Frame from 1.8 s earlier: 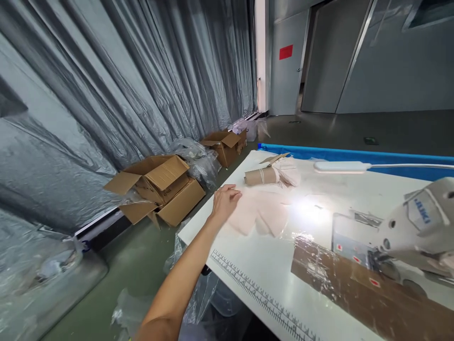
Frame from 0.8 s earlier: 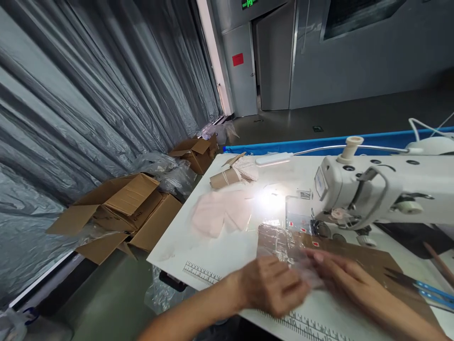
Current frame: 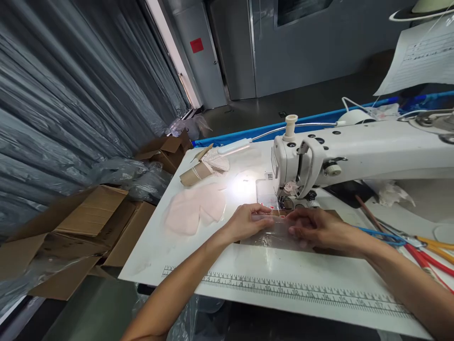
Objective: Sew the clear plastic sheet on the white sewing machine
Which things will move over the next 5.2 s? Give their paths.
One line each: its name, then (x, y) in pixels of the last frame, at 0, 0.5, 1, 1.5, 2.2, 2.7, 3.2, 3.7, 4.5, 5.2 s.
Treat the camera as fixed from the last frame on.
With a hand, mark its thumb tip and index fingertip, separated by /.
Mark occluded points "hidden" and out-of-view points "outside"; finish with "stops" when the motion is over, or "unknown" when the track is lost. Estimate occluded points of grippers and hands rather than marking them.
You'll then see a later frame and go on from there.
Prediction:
sheer translucent sheet: (278, 230) (274, 227) (274, 230) (277, 224) (276, 227) (268, 228) (270, 224) (270, 225) (271, 226) (275, 224)
left hand: (275, 223)/(270, 212) (266, 209)/(262, 213) (258, 200)/(257, 206) (263, 195)/(262, 191) (265, 211)/(269, 208) (263, 231)/(262, 212) (264, 220)/(258, 204) (264, 221)/(258, 205) (262, 215)/(257, 203) (279, 214)/(278, 205)
right hand: (288, 229)/(285, 225) (289, 214)/(291, 220) (293, 205)/(294, 217) (298, 215)/(302, 224) (292, 226)/(298, 226) (286, 230)/(275, 222) (292, 222)/(278, 214) (291, 229)/(277, 222) (297, 242)/(279, 236) (294, 230)/(280, 220)

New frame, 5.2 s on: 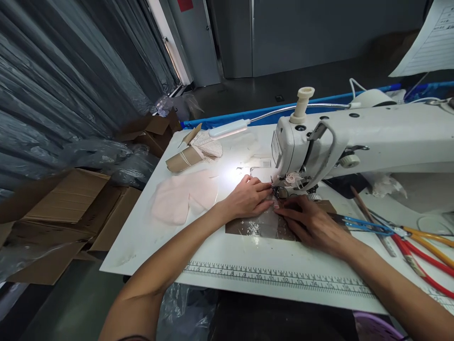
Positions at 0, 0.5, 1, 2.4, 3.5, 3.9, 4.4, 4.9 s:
sheer translucent sheet: (268, 214) (269, 217) (270, 218) (272, 214) (269, 202) (265, 191) (264, 188) (265, 187)
left hand: (273, 204)/(272, 194) (272, 207)/(272, 193) (272, 208)/(273, 195) (273, 220)/(276, 210) (275, 206)/(270, 193) (273, 224)/(276, 218) (271, 216)/(274, 217) (277, 226)/(272, 212)
right hand: (288, 221)/(274, 211) (287, 221)/(275, 211) (288, 221)/(274, 211) (288, 221)/(275, 209) (301, 205)/(291, 202) (296, 207)/(290, 205) (297, 202)/(293, 205) (281, 217)/(278, 218)

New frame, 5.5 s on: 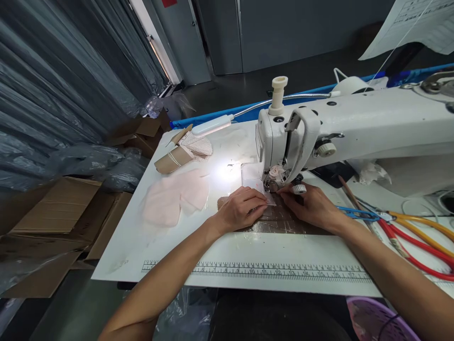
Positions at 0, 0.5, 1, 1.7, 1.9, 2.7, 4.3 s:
left hand: (266, 207)/(266, 208) (263, 212)/(265, 212) (263, 213)/(265, 214) (262, 225)/(259, 220) (261, 224)/(262, 216) (260, 217)/(265, 201) (264, 212)/(261, 191)

